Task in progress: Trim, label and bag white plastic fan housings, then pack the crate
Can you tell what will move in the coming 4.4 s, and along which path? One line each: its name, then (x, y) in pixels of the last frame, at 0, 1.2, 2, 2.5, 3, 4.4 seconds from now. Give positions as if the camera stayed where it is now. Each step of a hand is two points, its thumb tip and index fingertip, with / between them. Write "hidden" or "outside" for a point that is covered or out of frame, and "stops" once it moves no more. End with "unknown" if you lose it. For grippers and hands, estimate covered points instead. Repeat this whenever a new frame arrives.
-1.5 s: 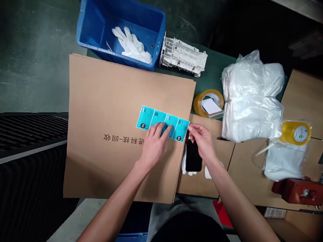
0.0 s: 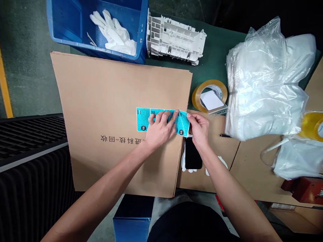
strip of teal labels: (157, 120) (158, 119) (158, 123) (166, 114) (107, 32) hidden
single teal label: hidden (185, 122) (191, 120) (189, 121) (189, 122) outside
left hand: (174, 125)/(178, 111) (174, 125)/(178, 111) (168, 134)/(154, 120) (164, 121)/(166, 110) (107, 29)/(103, 21) outside
right hand: (188, 115)/(189, 121) (185, 127)/(187, 131) (191, 125)/(192, 128) (189, 126)/(189, 129) (188, 127)/(188, 130) outside

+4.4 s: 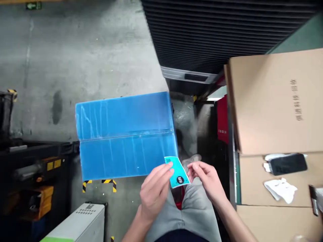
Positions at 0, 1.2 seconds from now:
single teal label: (177, 171) (67, 182)
large blue plastic crate: (126, 136) (108, 144)
left hand: (165, 176)/(173, 171) (65, 186)/(69, 183)
right hand: (191, 163)/(187, 167) (118, 154)/(130, 143)

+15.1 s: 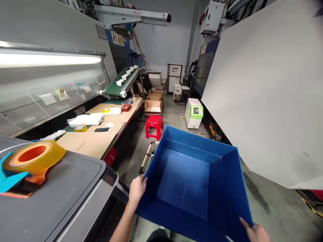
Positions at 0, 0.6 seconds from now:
large blue plastic crate: (192, 183) (170, 142)
left hand: (147, 179)/(147, 178) (143, 141)/(140, 141)
right hand: (236, 208)/(242, 223) (195, 148)/(196, 153)

